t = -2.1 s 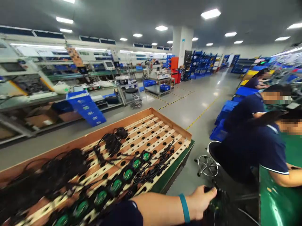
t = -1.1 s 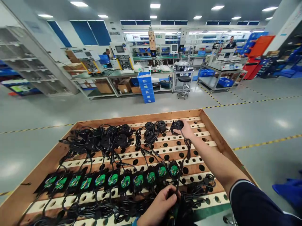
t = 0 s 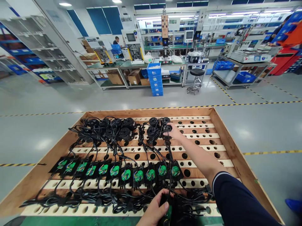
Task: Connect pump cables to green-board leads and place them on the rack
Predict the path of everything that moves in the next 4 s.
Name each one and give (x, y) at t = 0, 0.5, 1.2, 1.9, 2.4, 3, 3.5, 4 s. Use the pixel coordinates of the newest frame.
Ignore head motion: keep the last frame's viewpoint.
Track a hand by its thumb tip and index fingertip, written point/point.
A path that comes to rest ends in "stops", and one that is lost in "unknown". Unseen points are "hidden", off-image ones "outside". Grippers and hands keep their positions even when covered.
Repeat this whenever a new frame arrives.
green-board module with leads: (168, 208) (171, 211) (182, 217) (169, 164) (177, 160) (175, 159) (185, 157) hidden
left hand: (168, 204)/(171, 197) (171, 203)/(171, 192) (185, 222)/(179, 201) (169, 164)/(164, 160) (177, 158)/(172, 156) (183, 183)/(170, 162) (180, 179)/(172, 163) (171, 178)/(173, 163)
right hand: (164, 134)/(166, 125) (168, 135)/(169, 131) (163, 145)/(169, 149) (180, 220)/(176, 200) (211, 189)/(203, 183) (176, 167)/(175, 157) (184, 163)/(187, 156) unknown

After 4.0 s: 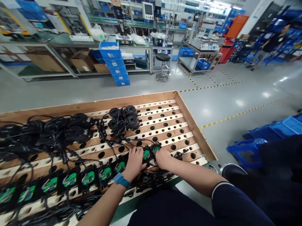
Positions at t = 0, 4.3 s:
left hand: (144, 163)/(143, 149) outside

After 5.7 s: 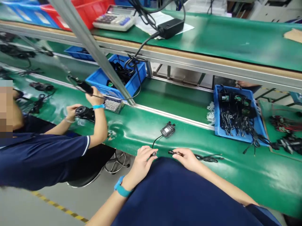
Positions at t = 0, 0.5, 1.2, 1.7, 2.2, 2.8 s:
left hand: (156, 155)/(158, 151) (159, 157)/(161, 157) (164, 161)/(165, 159) (167, 161)/(168, 161) (169, 162)/(167, 162) (167, 165)/(162, 163)
right hand: (173, 155)/(172, 155) (170, 157)/(167, 156) (168, 162)/(167, 159) (167, 162)/(167, 159) (168, 159)/(173, 162) (164, 161)/(171, 163)

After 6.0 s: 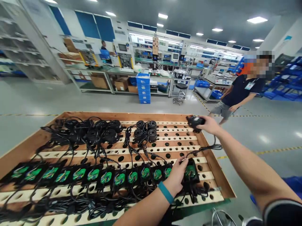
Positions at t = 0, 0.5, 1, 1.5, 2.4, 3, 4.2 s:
black pump with cable: (196, 122) (169, 126) stops
green-board module with leads: (190, 171) (181, 171) (185, 169) (192, 169) (180, 164) (171, 158) (181, 162)
left hand: (189, 158)/(187, 157) (182, 166)/(177, 166) (185, 166)/(179, 163) (193, 168)/(188, 162) (180, 160)/(176, 162) (171, 157)/(166, 156) (178, 157)/(180, 156)
right hand: (198, 126)/(197, 117) (173, 127)/(167, 125) (175, 125)/(178, 122) (173, 136)/(177, 140) (172, 141)/(170, 140) (184, 178)/(188, 177) (192, 177)/(196, 168)

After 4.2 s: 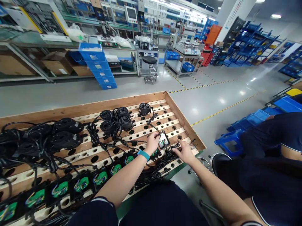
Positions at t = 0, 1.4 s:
green-board module with leads: (162, 139) (162, 146)
right hand: (174, 148)/(176, 140) (166, 142)/(164, 141)

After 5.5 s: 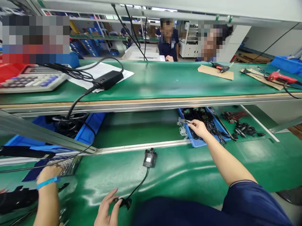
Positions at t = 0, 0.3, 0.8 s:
black pump with cable: (150, 158) (151, 161) (146, 172)
left hand: (120, 199)/(120, 197) (114, 207)/(114, 206) outside/(125, 224)
right hand: (189, 126)/(189, 126) (195, 171)/(196, 172) (177, 162)/(178, 156)

